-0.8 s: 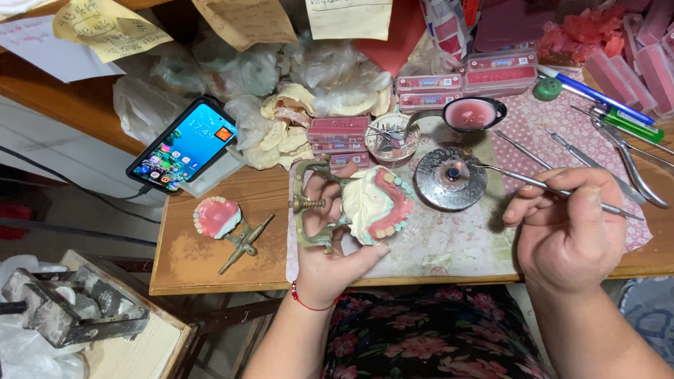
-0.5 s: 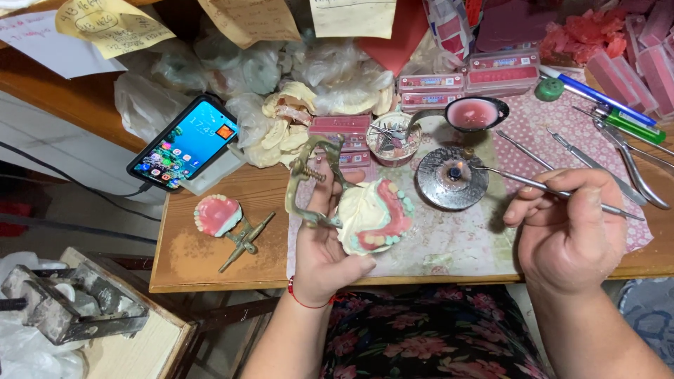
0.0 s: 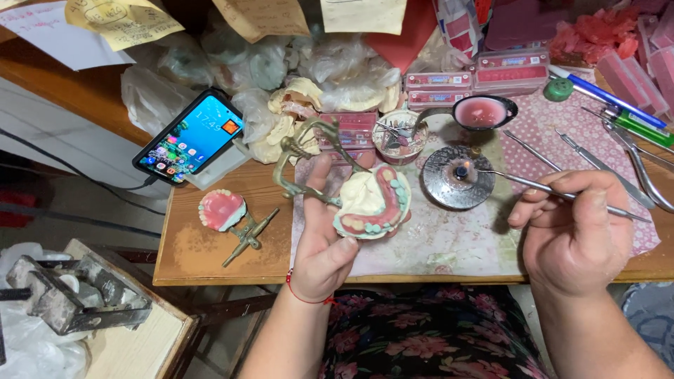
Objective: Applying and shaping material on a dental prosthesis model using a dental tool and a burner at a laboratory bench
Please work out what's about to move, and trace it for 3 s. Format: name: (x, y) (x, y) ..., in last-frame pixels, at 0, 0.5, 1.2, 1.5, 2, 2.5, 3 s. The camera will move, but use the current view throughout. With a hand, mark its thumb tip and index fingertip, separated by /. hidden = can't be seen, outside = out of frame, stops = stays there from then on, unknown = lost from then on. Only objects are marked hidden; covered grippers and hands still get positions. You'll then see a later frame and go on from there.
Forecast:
metal wax spatula: (563, 195) (558, 192) (554, 192) (556, 192) (559, 194) (596, 122) (576, 122)
left hand: (356, 249)/(330, 159) (375, 248)/(325, 154) (360, 224)/(344, 170) (365, 228)/(332, 155) (390, 253)/(342, 185) (389, 239)/(337, 163) (386, 236)/(334, 169)
right hand: (596, 188)/(562, 190) (595, 187)/(568, 187) (587, 187)/(563, 187) (590, 187)/(565, 187) (591, 185)/(560, 188) (611, 111)/(593, 115) (589, 113)/(575, 116)

